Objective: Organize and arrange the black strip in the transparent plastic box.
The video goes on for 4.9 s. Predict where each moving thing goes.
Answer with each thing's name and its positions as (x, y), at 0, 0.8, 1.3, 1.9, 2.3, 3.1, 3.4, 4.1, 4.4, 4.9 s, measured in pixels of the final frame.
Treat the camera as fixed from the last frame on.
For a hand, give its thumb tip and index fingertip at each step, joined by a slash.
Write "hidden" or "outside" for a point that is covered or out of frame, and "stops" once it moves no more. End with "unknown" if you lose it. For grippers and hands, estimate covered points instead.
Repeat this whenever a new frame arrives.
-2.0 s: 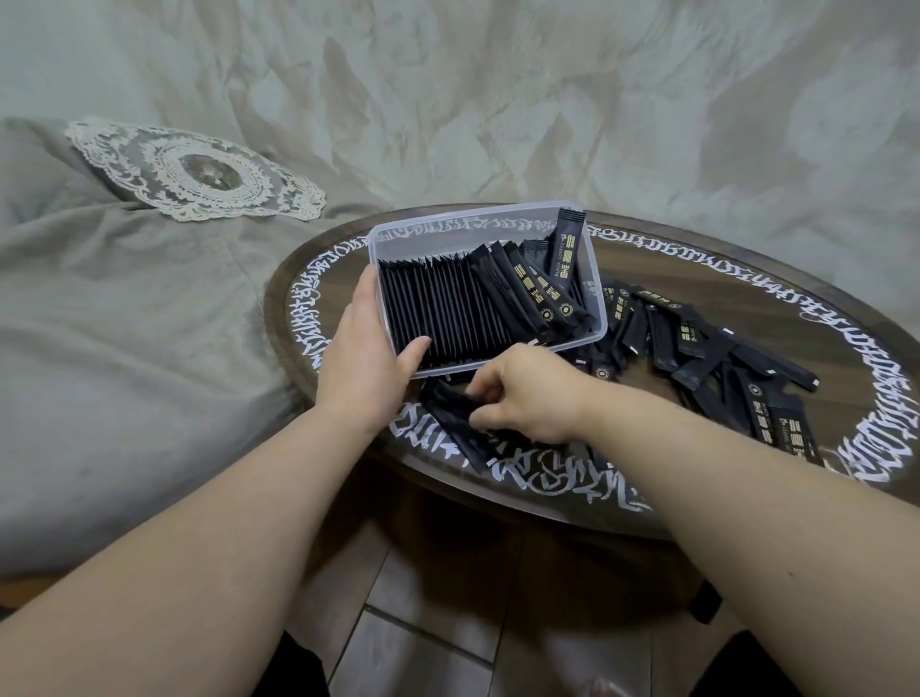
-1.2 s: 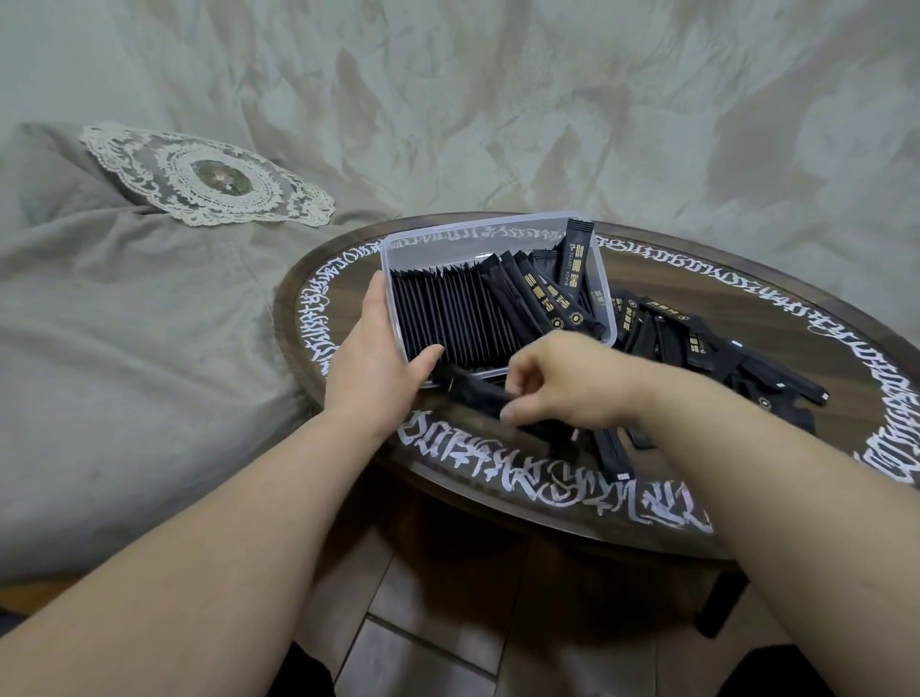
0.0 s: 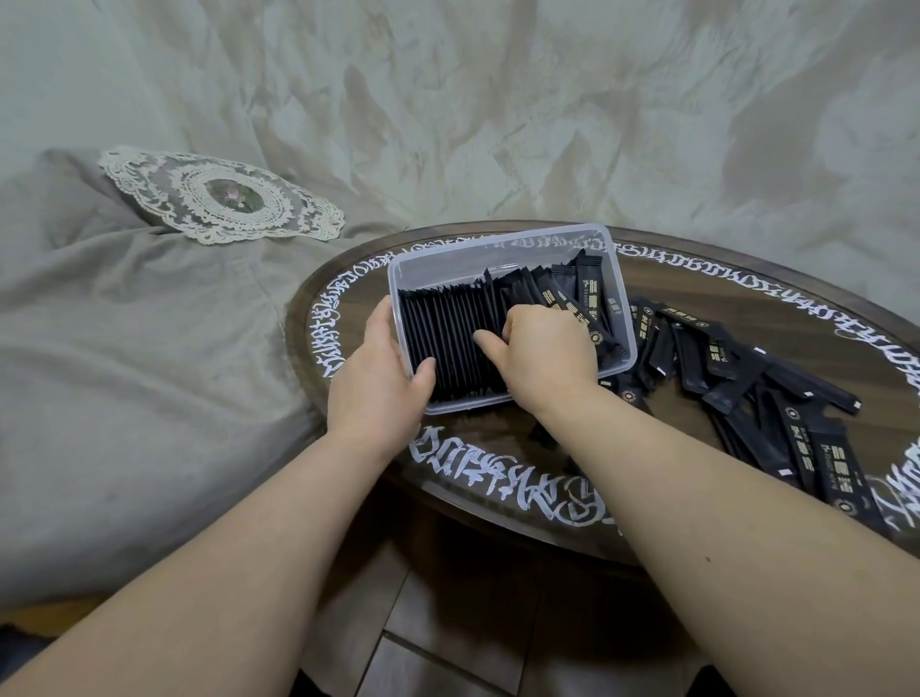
black stick packet with gold lettering: (592, 297) (592, 297) (592, 297) (592, 297) (592, 297) (606, 280) (609, 279) (606, 298) stops
left hand: (428, 353)/(390, 285) (433, 357)/(391, 286) (432, 354)/(384, 280) (427, 358)/(388, 282) (458, 330)/(386, 242) (472, 345)/(399, 254) (473, 347)/(400, 255) (469, 327)/(396, 257) (483, 345)/(392, 258) (488, 360)/(408, 262)
right hand: (477, 325)/(509, 346) (488, 329)/(512, 351) (498, 330)/(507, 350) (488, 333)/(509, 351) (492, 349)/(499, 332) (556, 336)/(592, 299) (529, 339)/(581, 318) (483, 346)/(499, 325) (505, 342)/(507, 345) (516, 331)/(519, 344)

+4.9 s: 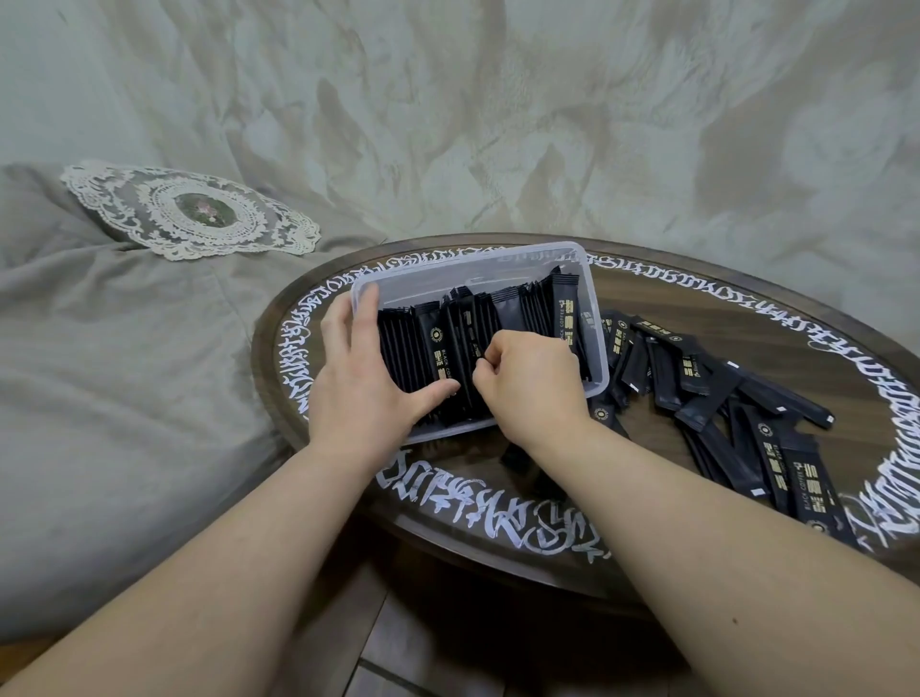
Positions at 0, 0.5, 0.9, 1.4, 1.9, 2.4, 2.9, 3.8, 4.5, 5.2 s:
black stick packet: hidden hidden hidden hidden (461, 353) (457, 355) (457, 355) (498, 331) hidden hidden
left hand: (454, 381)/(369, 281) (451, 380)/(366, 282) (440, 365)/(364, 282) (445, 369)/(364, 281) (450, 374)/(370, 282) (449, 378)/(368, 282) (451, 378)/(368, 283) (439, 366)/(362, 283) stops
right hand: (483, 350)/(487, 363) (474, 348)/(482, 357) (459, 367)/(477, 382) (461, 364)/(476, 380) (482, 357)/(495, 372) (479, 354)/(485, 364) (481, 342)/(489, 358) (502, 352)/(513, 363) (467, 356)/(484, 374) (464, 364)/(483, 364)

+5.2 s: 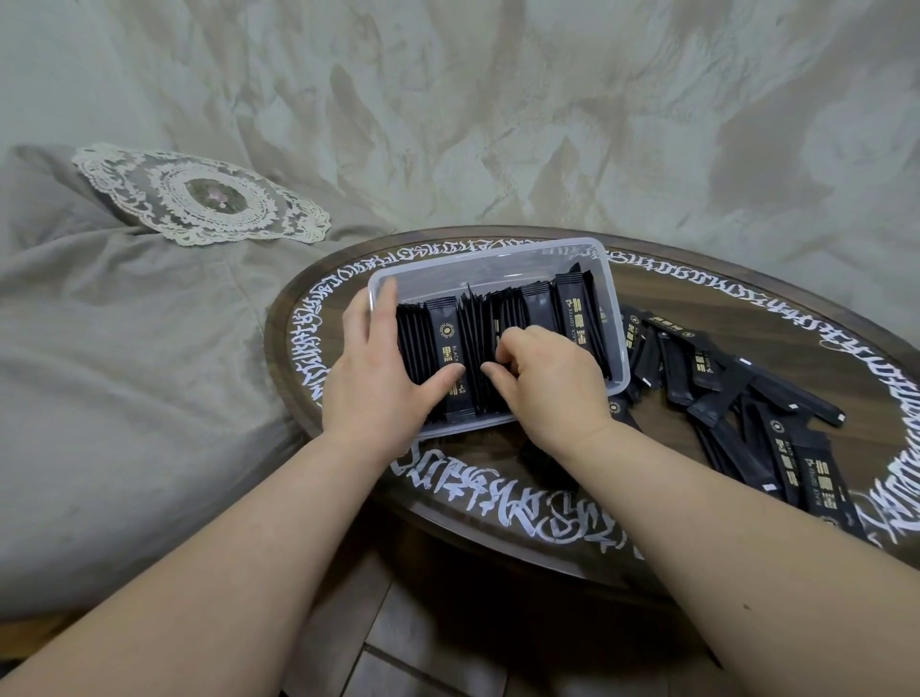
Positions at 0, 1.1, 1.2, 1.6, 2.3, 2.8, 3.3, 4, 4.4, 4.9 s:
black stick packet with gold lettering: (575, 319) (557, 333) (558, 332) (555, 331) hidden hidden hidden (424, 356) stops
left hand: (458, 360)/(384, 272) (456, 365)/(382, 275) (455, 366)/(379, 275) (453, 365)/(372, 275) (414, 343)/(373, 275) (425, 343)/(373, 275) (422, 344)/(372, 275) (439, 345)/(367, 268) stops
right hand: (481, 355)/(498, 355) (534, 350)/(571, 295) (534, 348)/(565, 301) (525, 358)/(552, 330) (481, 351)/(511, 339) (531, 352)/(557, 334) (535, 353)/(554, 359) (490, 349)/(506, 341) (480, 342)/(484, 310) (473, 349)/(504, 286)

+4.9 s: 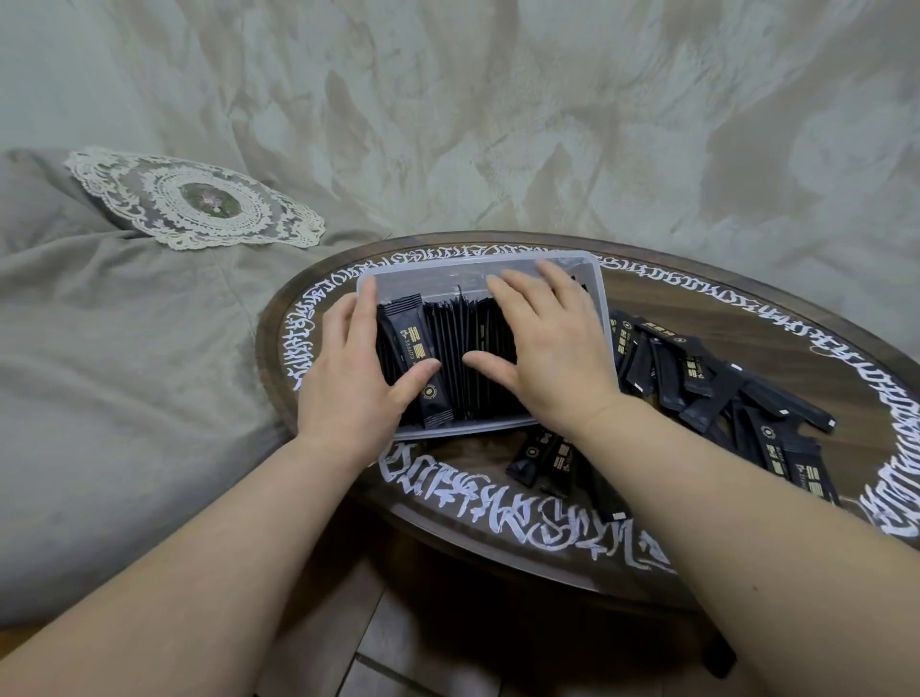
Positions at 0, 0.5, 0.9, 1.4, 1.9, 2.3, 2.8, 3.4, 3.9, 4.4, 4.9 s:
right hand: (464, 354)/(496, 291) (458, 375)/(473, 274) (460, 388)/(465, 279) (442, 352)/(479, 312) (485, 367)/(508, 361) (483, 352)/(494, 359) (480, 358)/(493, 366) (471, 346)/(492, 359) (475, 360)/(501, 358) (457, 371)/(469, 281) (499, 378)/(516, 312)

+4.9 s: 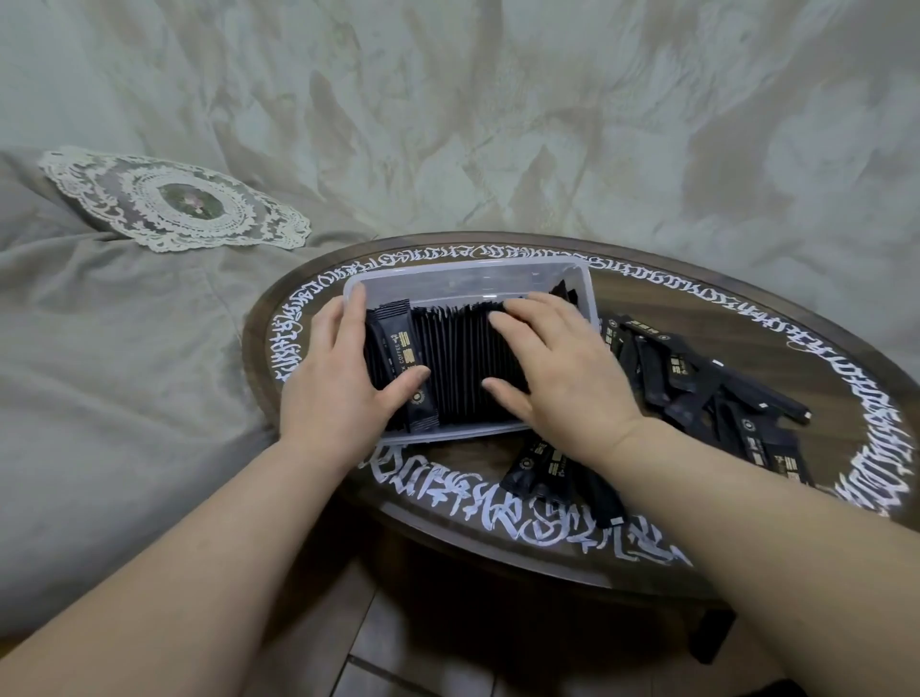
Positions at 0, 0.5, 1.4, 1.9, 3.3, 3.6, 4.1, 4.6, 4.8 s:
transparent plastic box: (473, 349) (464, 343) (437, 361) stops
black stick packet with gold lettering: (408, 364) (430, 364) (473, 366) stops
left hand: (421, 363)/(352, 275) (443, 366)/(406, 291) (546, 330)/(533, 275) (555, 350)/(541, 291) (544, 343)/(526, 290) (527, 369)/(501, 298) (517, 377)/(503, 310) (524, 381)/(521, 323) (521, 358)/(515, 297)
right hand: (489, 377)/(505, 312) (566, 346)/(573, 337) (553, 371)/(565, 369) (551, 391)/(567, 378) (543, 385)/(569, 376) (531, 383)/(564, 377) (531, 383)/(567, 376) (543, 368)/(569, 374) (542, 361)/(568, 369)

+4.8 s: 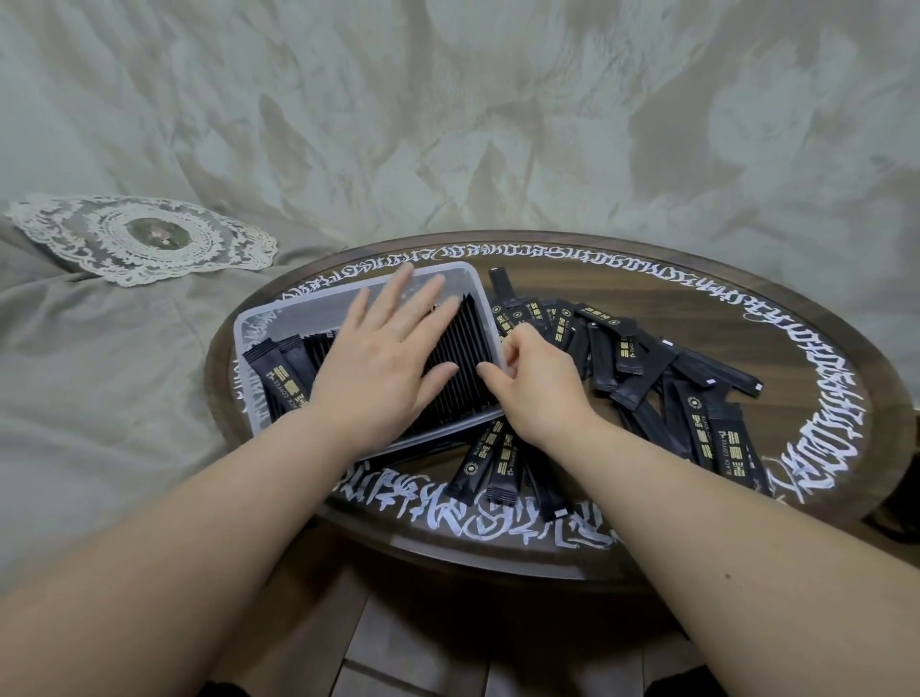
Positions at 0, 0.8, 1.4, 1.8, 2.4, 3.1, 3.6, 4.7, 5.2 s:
transparent plastic box: (371, 364) (388, 361) (413, 358) (415, 358) (414, 359) (417, 361) (411, 366) (423, 360) (416, 367)
black stick packet with gold lettering: (282, 381) (282, 381) (282, 381) (314, 383) (411, 340) (416, 377) (422, 369) (426, 387) (427, 379)
left hand: (452, 358)/(444, 299) (363, 367)/(242, 313) (296, 342)/(270, 307) (304, 359)/(287, 320) (324, 371)/(301, 312) (316, 369)/(285, 312) (311, 377)/(275, 314) (307, 357)/(300, 317) (321, 370)/(289, 350)
right hand: (480, 359)/(505, 364) (433, 369)/(476, 305) (398, 386)/(423, 385) (332, 402)/(370, 372) (344, 397)/(398, 383) (398, 350)/(434, 344) (440, 359)/(443, 353) (474, 369)/(416, 344) (461, 368)/(445, 355)

